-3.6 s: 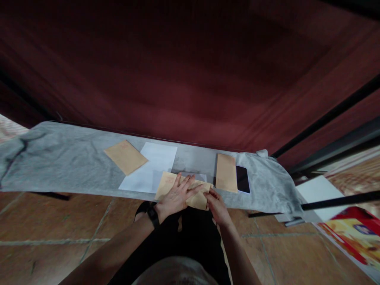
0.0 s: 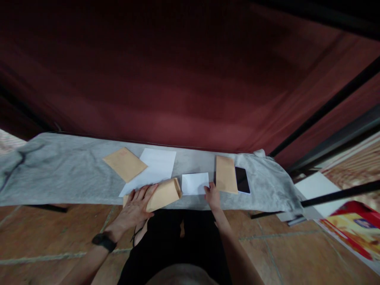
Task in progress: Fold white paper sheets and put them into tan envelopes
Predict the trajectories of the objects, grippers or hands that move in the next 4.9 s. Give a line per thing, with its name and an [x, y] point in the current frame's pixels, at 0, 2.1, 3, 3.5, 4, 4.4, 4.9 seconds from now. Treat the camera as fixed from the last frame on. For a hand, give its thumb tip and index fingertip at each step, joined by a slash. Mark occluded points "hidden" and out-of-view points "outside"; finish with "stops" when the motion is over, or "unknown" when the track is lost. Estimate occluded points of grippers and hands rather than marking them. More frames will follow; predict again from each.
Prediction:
tan paper envelope: [153, 197] [171, 195] [186, 178] [193, 175] stops
left hand: [150, 209]/[156, 186] [165, 206]/[173, 184] [184, 195]/[183, 193] [188, 190]/[190, 183] unknown
right hand: [206, 187]/[206, 186] [190, 196]/[191, 195] [199, 191]/[199, 191] [202, 194]/[202, 195] [201, 194]/[196, 190] stops

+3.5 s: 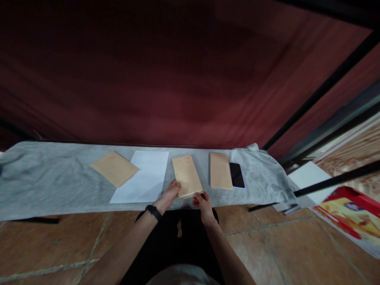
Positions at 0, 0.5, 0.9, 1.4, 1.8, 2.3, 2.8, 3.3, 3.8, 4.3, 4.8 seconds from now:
right hand: [196, 193]/[197, 194] [196, 193]/[191, 189] [193, 193]/[190, 189] [195, 193]/[191, 190] [197, 193]/[193, 190] [198, 193]/[193, 190] [196, 195]/[193, 190] [193, 196]/[190, 190] [193, 196]/[189, 192] [191, 194]/[187, 189] [187, 185]/[186, 175]

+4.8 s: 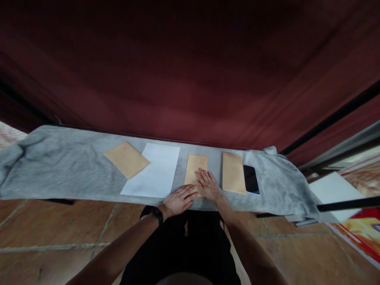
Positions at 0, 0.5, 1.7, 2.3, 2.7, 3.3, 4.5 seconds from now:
left hand: [191, 202]/[197, 194] [190, 202]/[197, 195] [191, 205]/[198, 195] [192, 205]/[196, 195] [193, 202]/[199, 193] [189, 193]/[194, 190] [205, 189]/[207, 183]
right hand: [197, 183]/[196, 173] [196, 168]/[199, 159] [191, 174]/[190, 166] [191, 189]/[191, 178] [196, 200]/[195, 188] [202, 194]/[197, 191] [198, 205]/[198, 195]

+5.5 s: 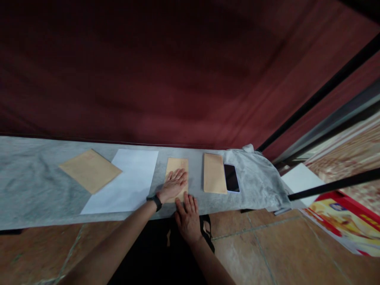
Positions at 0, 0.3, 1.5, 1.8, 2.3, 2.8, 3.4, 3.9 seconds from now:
left hand: [185, 182]/[187, 174] [178, 204]/[183, 192] [176, 217]/[179, 199] [173, 215]/[178, 198] [174, 214]/[178, 198] [180, 194]/[184, 184] [188, 177]/[189, 168] [184, 179]/[188, 171]

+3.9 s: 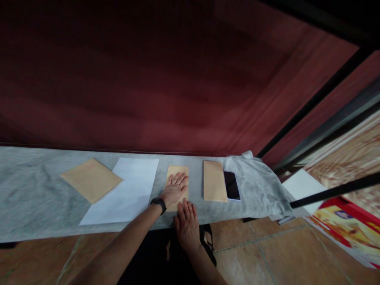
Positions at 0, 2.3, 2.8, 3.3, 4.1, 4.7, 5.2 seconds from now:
left hand: [185, 187]/[188, 178] [176, 222]/[182, 207] unknown

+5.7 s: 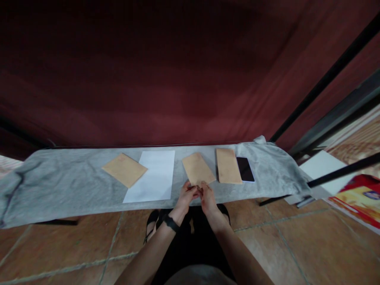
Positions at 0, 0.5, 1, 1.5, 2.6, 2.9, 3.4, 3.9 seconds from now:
left hand: [199, 186]/[197, 183] [187, 188]/[186, 180] [202, 173]/[203, 165] [203, 171]/[204, 162] [199, 204]/[203, 190] [197, 206]/[201, 191] [193, 207]/[196, 193] [194, 207]/[197, 192]
right hand: [201, 182]/[198, 185] [204, 194]/[200, 187] [202, 196]/[198, 187] [202, 197]/[197, 187] [206, 195]/[200, 187] [204, 200]/[200, 189] [198, 196]/[198, 185] [195, 177]/[198, 168]

